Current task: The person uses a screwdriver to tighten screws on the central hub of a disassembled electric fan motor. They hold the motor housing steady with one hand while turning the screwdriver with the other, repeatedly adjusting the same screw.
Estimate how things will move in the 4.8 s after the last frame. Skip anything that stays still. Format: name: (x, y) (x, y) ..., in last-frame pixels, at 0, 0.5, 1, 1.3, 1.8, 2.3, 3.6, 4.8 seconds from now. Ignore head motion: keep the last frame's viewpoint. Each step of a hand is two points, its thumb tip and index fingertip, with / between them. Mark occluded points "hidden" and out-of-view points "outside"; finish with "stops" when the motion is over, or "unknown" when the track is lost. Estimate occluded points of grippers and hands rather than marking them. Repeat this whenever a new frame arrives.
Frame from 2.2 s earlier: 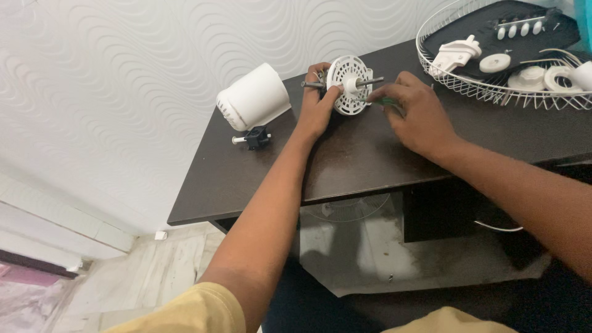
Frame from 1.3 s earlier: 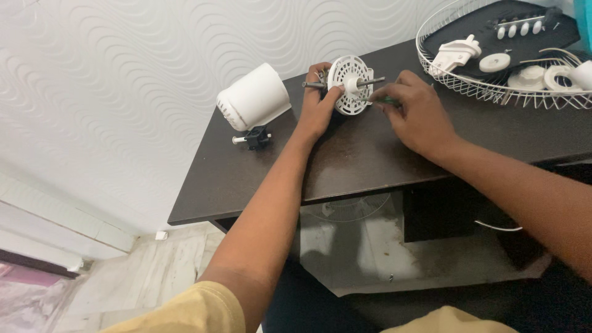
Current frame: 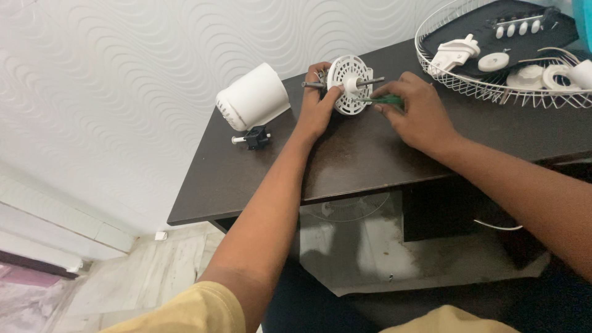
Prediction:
left hand: (339, 89)/(331, 68) (340, 89)/(332, 68) (341, 89)/(333, 68) (340, 89)/(332, 68) (340, 89)/(332, 68) (333, 81)/(326, 71) (335, 82)/(327, 72) (330, 78)/(315, 73)
right hand: (377, 108)/(376, 98) (375, 110)/(376, 97) (377, 102)/(386, 106) (376, 108)/(375, 98) (392, 111)/(384, 111) (374, 107)/(378, 104) (365, 102)/(383, 109) (378, 112)/(384, 90)

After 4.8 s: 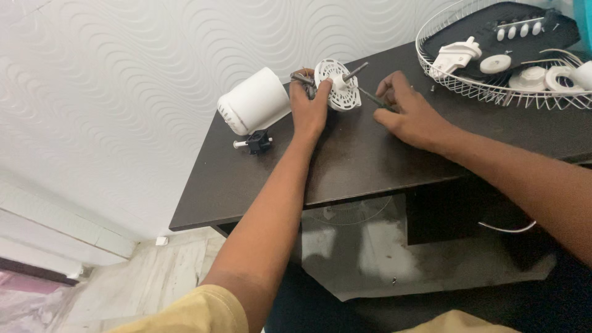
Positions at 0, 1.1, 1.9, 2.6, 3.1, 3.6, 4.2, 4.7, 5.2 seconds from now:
fan motor with white vented cover: (335, 85) (347, 85) stops
green-handled screwdriver: (381, 103) (386, 102) (390, 100) (388, 101) (384, 101) (389, 98) (378, 96) (371, 95) (369, 95)
left hand: (328, 81)/(313, 76) (360, 111)/(328, 64) (362, 114)/(338, 64) stops
right hand: (376, 113)/(382, 92) (384, 99)/(383, 101) (393, 92)/(394, 95) (391, 93)/(391, 95) (385, 108)/(375, 96) (382, 99)/(385, 95) (376, 99)/(376, 89) (376, 101)/(369, 95) (377, 101)/(372, 94)

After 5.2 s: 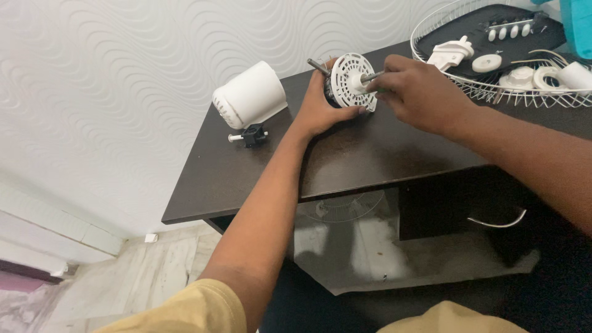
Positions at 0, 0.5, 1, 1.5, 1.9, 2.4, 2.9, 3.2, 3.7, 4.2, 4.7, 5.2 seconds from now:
fan motor with white vented cover: (352, 82) (351, 82) (350, 82) (351, 83) (351, 84) (351, 84) (350, 82) (344, 73) (355, 80) (359, 82) stops
green-handled screwdriver: (370, 91) (369, 90) (369, 89) (370, 89) (371, 93) (372, 89) (381, 94) (393, 94) (400, 63) (400, 67) (400, 67) (401, 79)
left hand: (360, 111)/(339, 60) (360, 110)/(339, 59) (361, 112)/(339, 59) (358, 120)/(339, 59) (358, 113)/(339, 60) (358, 111)/(336, 60) (360, 107)/(336, 65) (355, 96)/(327, 59) (363, 105)/(341, 62) (364, 107)/(342, 64) stops
right hand: (378, 97)/(372, 90) (380, 92)/(372, 87) (386, 97)/(368, 90) (374, 100)/(379, 97) (373, 107)/(383, 95) (385, 96)/(366, 90) (378, 101)/(372, 94) (380, 100)/(387, 88) (393, 65)/(396, 66) (398, 63)/(397, 65) (398, 65)/(398, 65) (402, 78)/(396, 79)

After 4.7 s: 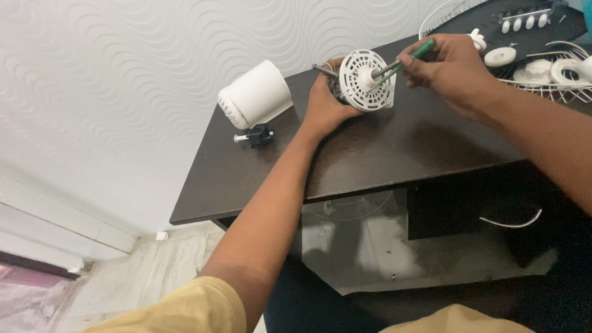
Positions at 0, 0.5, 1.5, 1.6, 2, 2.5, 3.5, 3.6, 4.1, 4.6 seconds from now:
green-handled screwdriver: (405, 63) (407, 76) (397, 85) (397, 85) (394, 90) (388, 95) (397, 92) (389, 95) (388, 95) (391, 104)
right hand: (403, 61)/(403, 61) (408, 74)/(402, 75) (407, 84)/(401, 80) (406, 86)/(401, 83) (399, 95)/(397, 88) (394, 96)/(403, 95) (391, 93)/(400, 88) (394, 92)/(403, 94) (395, 93)/(404, 96) (386, 113)/(387, 99)

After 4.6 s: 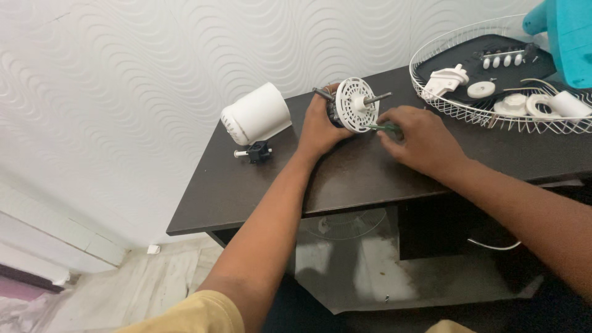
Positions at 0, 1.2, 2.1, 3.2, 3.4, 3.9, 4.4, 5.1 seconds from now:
right hand: (380, 136)/(382, 123) (378, 131)/(373, 120) (381, 125)/(380, 117) (381, 119)/(391, 120) (383, 125)/(386, 120) (381, 122)/(390, 122) (380, 122)/(391, 128) (382, 130)/(383, 121)

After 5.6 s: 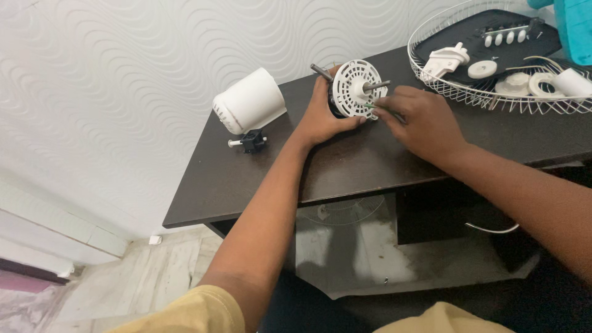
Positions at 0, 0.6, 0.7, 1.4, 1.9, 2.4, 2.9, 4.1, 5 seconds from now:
green-handled screwdriver: (379, 108) (378, 106) (379, 106) (384, 107) (373, 99) (374, 97) (386, 103) (389, 93) (390, 91)
left hand: (362, 120)/(341, 66) (363, 124)/(341, 66) (363, 124)/(342, 64) (364, 124)/(343, 65) (364, 125)/(342, 68) (365, 126)/(346, 67) (346, 122)/(340, 63) (365, 123)/(336, 62) (364, 125)/(337, 65)
right hand: (377, 113)/(379, 105) (382, 115)/(378, 104) (382, 114)/(376, 104) (371, 113)/(385, 109) (387, 103)/(370, 93) (398, 112)/(380, 104) (381, 114)/(387, 102) (394, 92)/(388, 88) (395, 91)/(388, 88)

